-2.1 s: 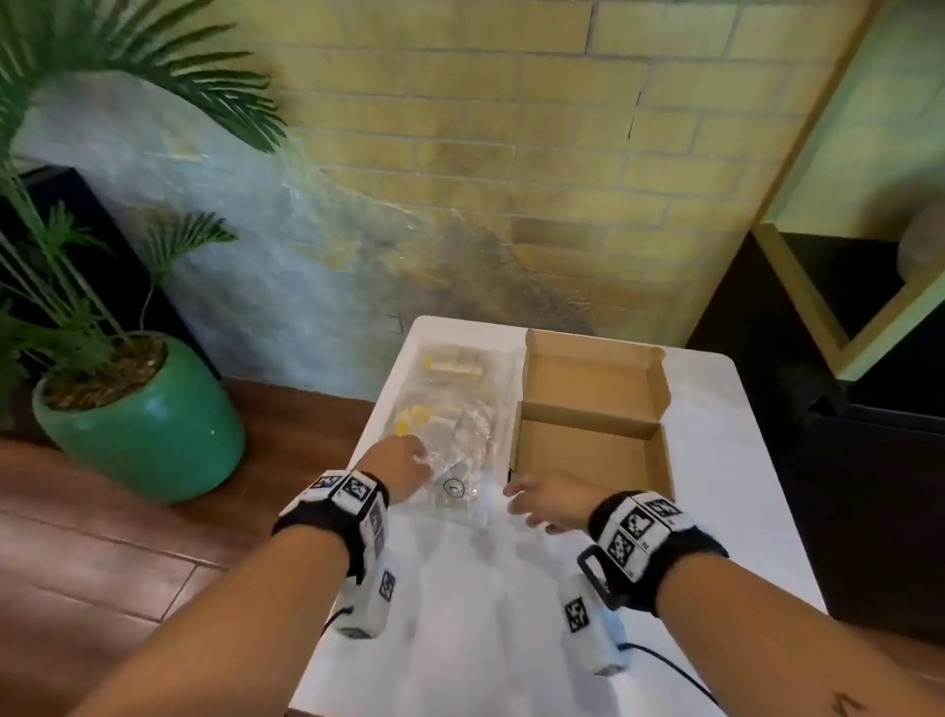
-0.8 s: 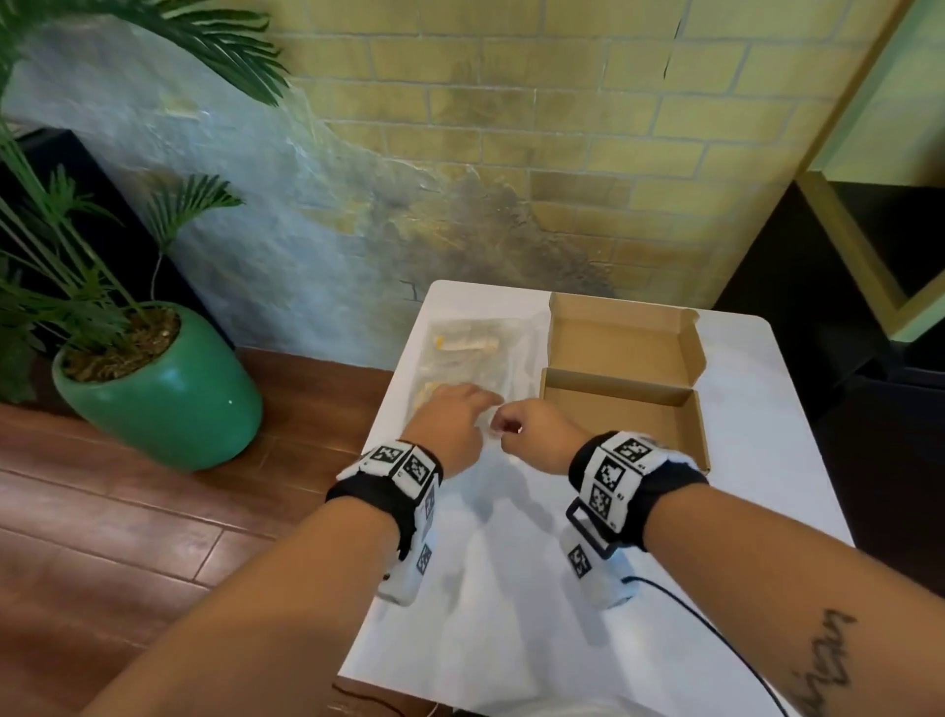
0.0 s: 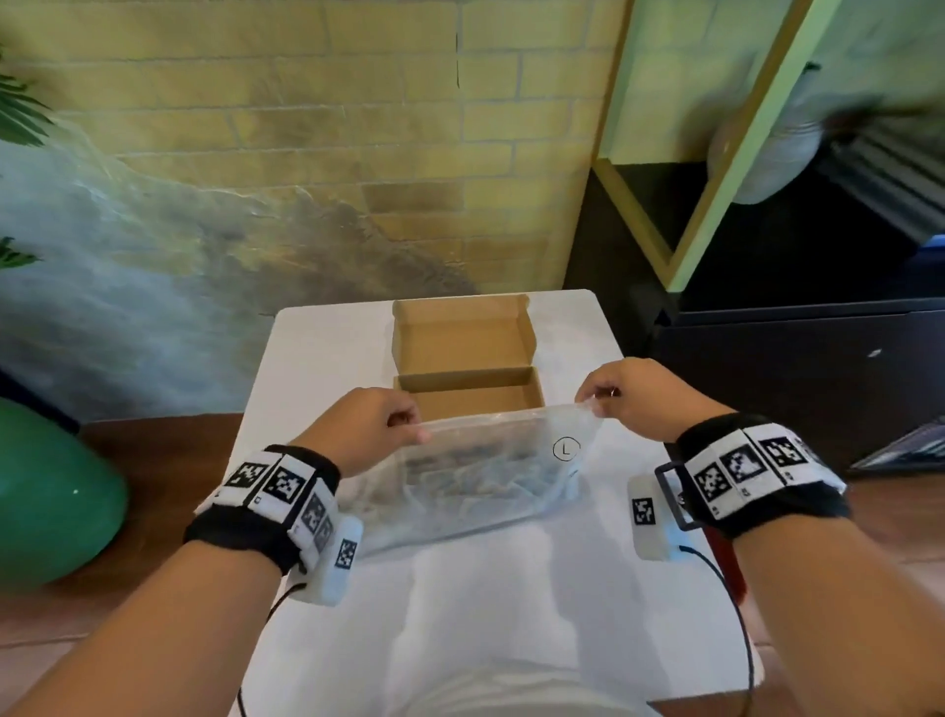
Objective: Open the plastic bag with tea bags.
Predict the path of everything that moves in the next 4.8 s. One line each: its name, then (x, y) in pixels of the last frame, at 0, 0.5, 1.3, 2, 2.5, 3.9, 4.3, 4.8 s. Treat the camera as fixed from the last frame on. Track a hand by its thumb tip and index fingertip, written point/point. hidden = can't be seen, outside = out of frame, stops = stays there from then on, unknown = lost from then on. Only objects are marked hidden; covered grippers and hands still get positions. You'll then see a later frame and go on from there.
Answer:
clear plastic bag of tea bags: (472, 478) (511, 484) (482, 484) (472, 484) (474, 484) (476, 498) (461, 506) (347, 471)
left hand: (431, 431)/(410, 440) (548, 431)/(544, 409) (391, 426)/(382, 439) (367, 420)/(376, 438) (385, 454)/(399, 431) (352, 477)/(344, 457) (346, 465)/(328, 450) (249, 359)/(256, 354)
right hand: (592, 403)/(577, 408) (594, 406)/(577, 410) (633, 408)/(614, 416) (571, 416)/(585, 434) (569, 431)/(567, 432) (608, 478)/(612, 464) (574, 473)/(583, 483) (468, 494)/(480, 510)

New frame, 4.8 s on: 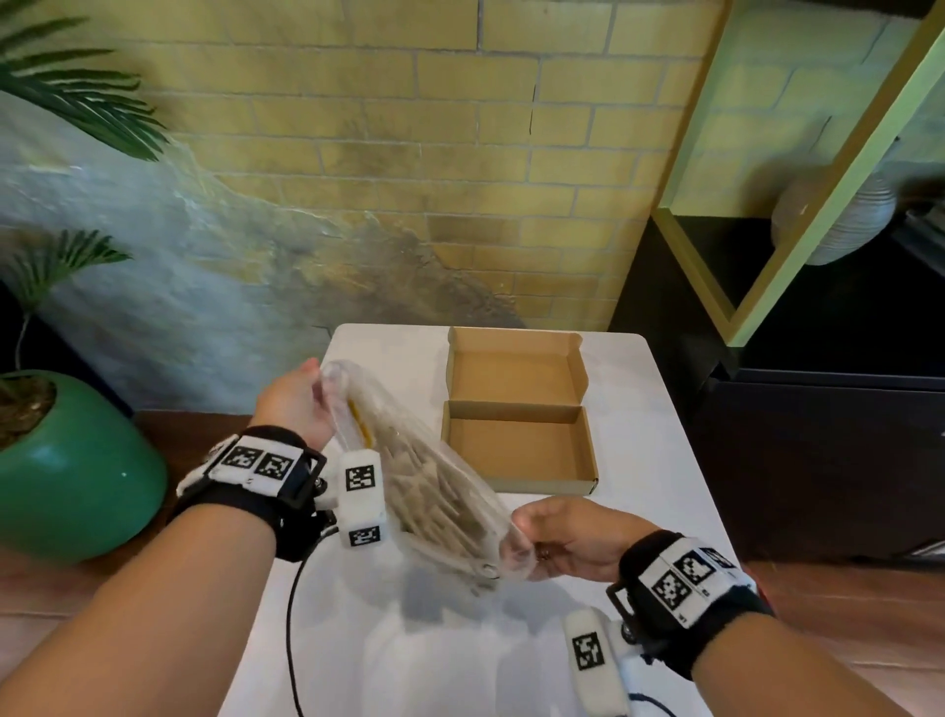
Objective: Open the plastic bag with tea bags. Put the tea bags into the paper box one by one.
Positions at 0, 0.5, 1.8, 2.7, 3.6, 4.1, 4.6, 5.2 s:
clear plastic bag of tea bags: (425, 485) (382, 441) (396, 398) stops
pair of wrapped tea bags with yellow tags: hidden hidden hidden (468, 382) (513, 329) (510, 368) (517, 361) (550, 362)
wrapped tea bag with yellow tag: hidden hidden hidden hidden hidden (390, 420) (435, 353) (510, 365)
left hand: (316, 368)/(324, 364) (375, 377)/(383, 365) (348, 428)/(342, 421) (451, 381)/(439, 357) (400, 442)/(392, 452) (357, 411)/(364, 396) (408, 371)/(414, 368) (511, 373)/(502, 383)
right hand: (513, 524)/(527, 541) (412, 514)/(411, 519) (440, 457)/(427, 446) (476, 399)/(476, 380) (515, 330)/(534, 270) (516, 371)/(500, 352) (506, 363)/(499, 354) (540, 371)/(534, 368)

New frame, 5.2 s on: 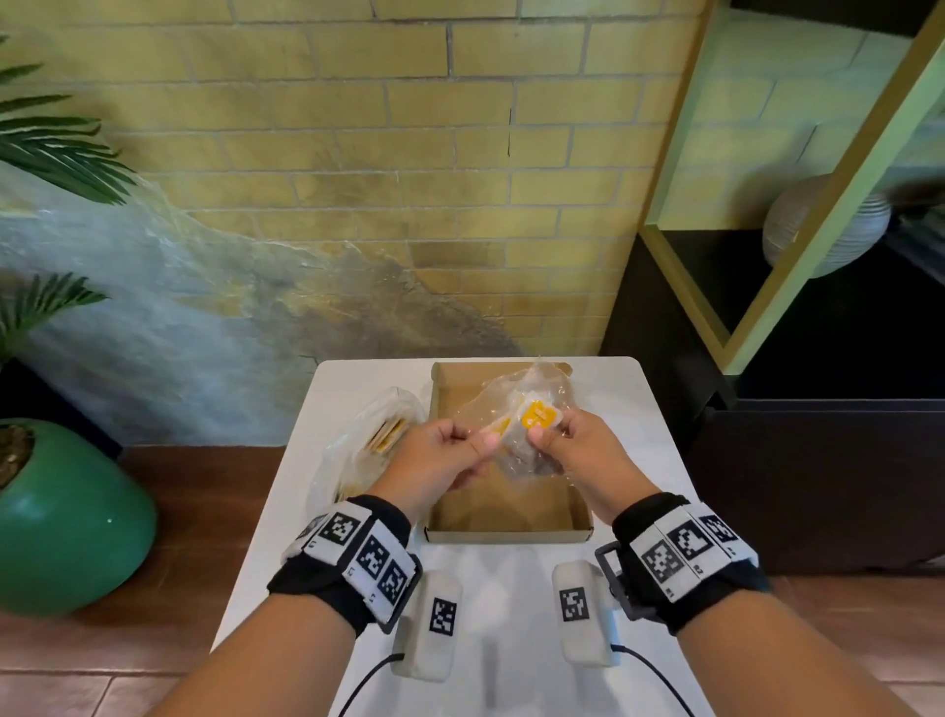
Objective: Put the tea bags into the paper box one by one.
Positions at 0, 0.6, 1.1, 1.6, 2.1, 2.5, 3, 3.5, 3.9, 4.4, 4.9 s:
pair of wrapped tea bags with yellow tags: (537, 418) (519, 475) (526, 501) (531, 462) (545, 438) (541, 468) (529, 467) (535, 455) stops
wrapped tea bag with yellow tag: (495, 424) (498, 475) (506, 502) (491, 468) (488, 454) (492, 475) (490, 473) (489, 460) stops
left hand: (495, 433)/(487, 444) (493, 487)/(501, 476) (508, 512)/(510, 513) (472, 462)/(472, 451) (467, 446)/(485, 436) (473, 461)/(479, 454) (467, 459)/(477, 460) (461, 450)/(470, 450) (463, 451)/(480, 447) (455, 447)/(466, 445) (466, 448)/(467, 447)
right hand: (527, 428)/(520, 426) (513, 495)/(507, 475) (542, 519)/(524, 496) (554, 467)/(547, 471) (557, 419)/(546, 421) (559, 452)/(536, 448) (553, 467)/(532, 465) (570, 443)/(548, 446) stops

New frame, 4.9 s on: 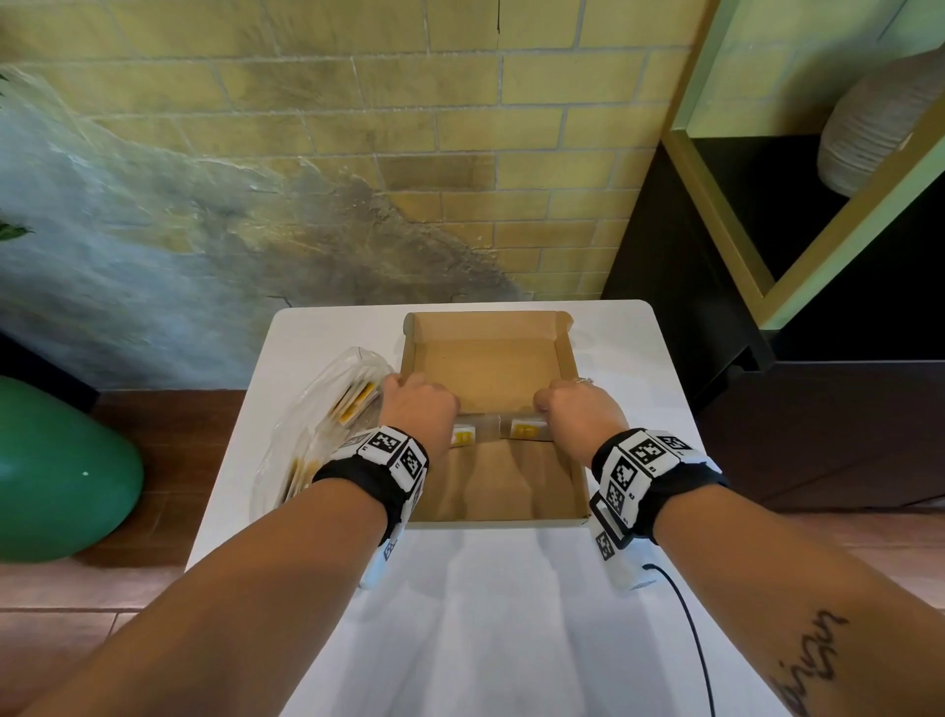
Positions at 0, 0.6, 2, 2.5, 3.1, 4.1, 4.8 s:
wrapped tea bag with yellow tag: (465, 433) (460, 427) (442, 432) (442, 432) (442, 432) hidden hidden
wrapped tea bag with yellow tag: hidden hidden hidden hidden hidden (428, 425) (384, 409)
wrapped tea bag with yellow tag: hidden hidden hidden hidden hidden (495, 403) (530, 392)
left hand: (442, 419)/(444, 416) (425, 410)/(436, 411) (365, 416)/(358, 405) (295, 493)/(299, 500) (287, 460)/(299, 427) (431, 379)/(399, 335) (352, 405)/(359, 382)
right hand: (564, 409)/(543, 413) (573, 409)/(550, 410) (565, 388)/(550, 382) (502, 452)/(483, 451) (486, 462)/(465, 460) (464, 429)/(467, 408) (504, 409)/(502, 389)

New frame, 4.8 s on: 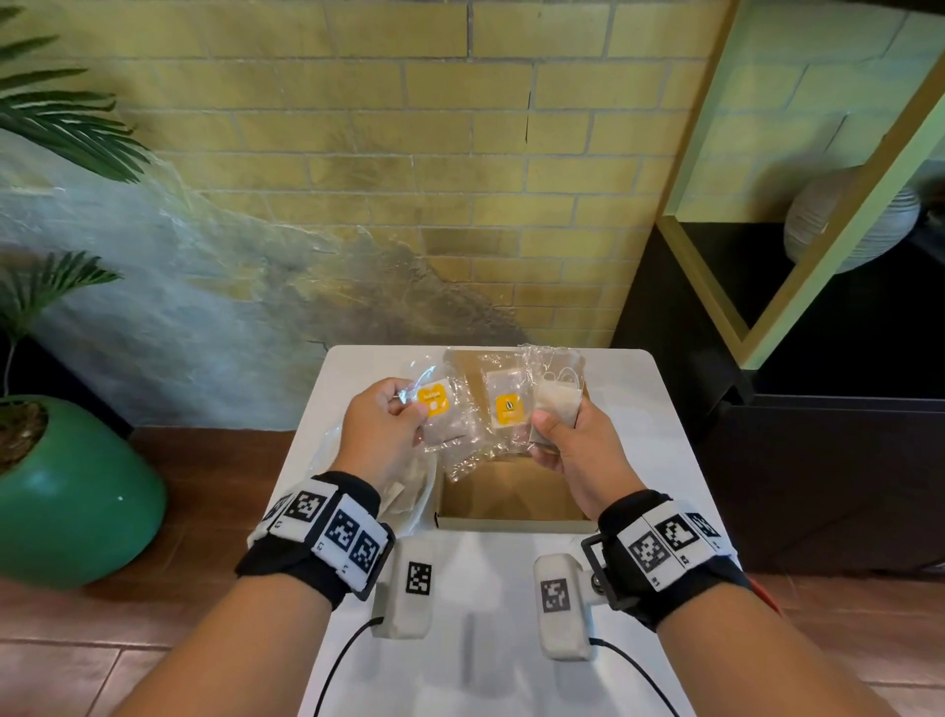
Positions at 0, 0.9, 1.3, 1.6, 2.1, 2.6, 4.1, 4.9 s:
wrapped tea bag with yellow tag: (442, 408) (347, 406) (352, 409) (407, 403) (478, 395) (488, 420) (501, 417) (517, 446)
wrapped tea bag with yellow tag: (557, 396) (457, 422) (446, 441) (502, 406) (504, 436) (544, 415) (557, 446) (548, 448)
wrapped tea bag with yellow tag: (506, 407) (424, 443) hidden hidden hidden hidden hidden hidden
left hand: (418, 404)/(424, 386) (312, 398)/(324, 382) (317, 416)/(339, 395) (382, 399)/(406, 391) (496, 410)/(483, 357) (496, 419)/(485, 375) (482, 401)/(486, 399) (493, 451)/(493, 456)
right hand: (536, 410)/(535, 393) (444, 438)/(444, 425) (432, 463)/(424, 453) (493, 419)/(497, 398) (495, 403)/(501, 410) (553, 430)/(550, 426) (568, 432)/(575, 438) (569, 431)/(555, 439)

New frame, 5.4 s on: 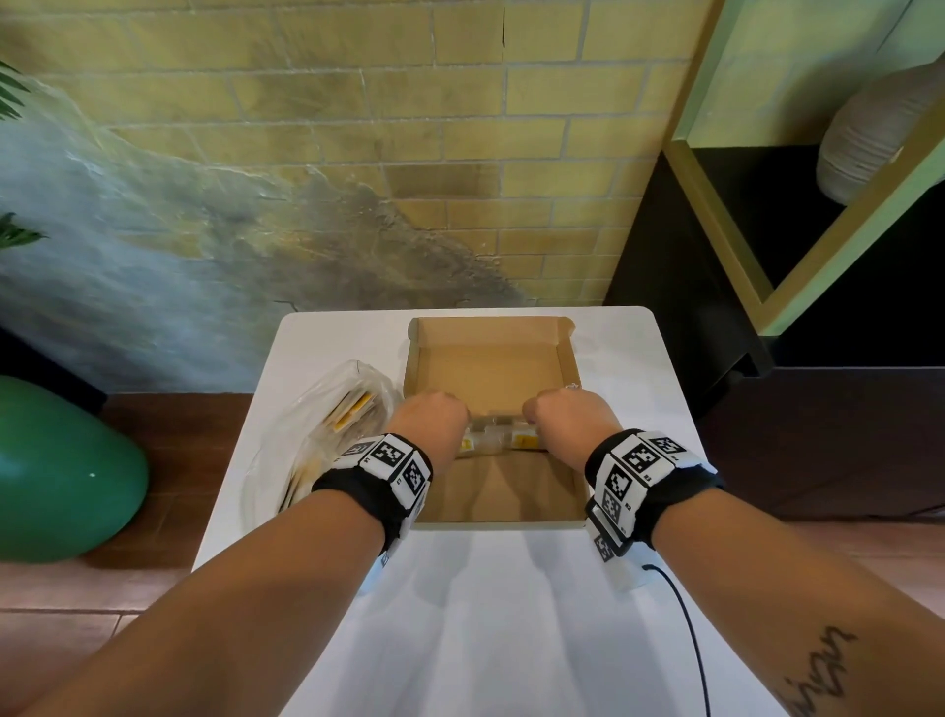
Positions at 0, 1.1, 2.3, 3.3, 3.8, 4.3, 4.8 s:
wrapped tea bag with yellow tag: (472, 439) (464, 436) (465, 426) (448, 443) (448, 443) (448, 443) hidden
wrapped tea bag with yellow tag: hidden hidden hidden hidden hidden (322, 463) (447, 440)
left hand: (440, 427)/(447, 432) (430, 420)/(437, 423) (468, 458)/(470, 458) (418, 420)/(421, 423) (318, 484)/(303, 467) (291, 457)/(304, 458) (431, 450)/(417, 466)
right hand: (559, 416)/(538, 424) (568, 413)/(550, 416) (543, 451)/(526, 446) (519, 475)/(497, 458) (482, 471)/(465, 458) (474, 483)/(453, 471) (439, 462)/(444, 448)

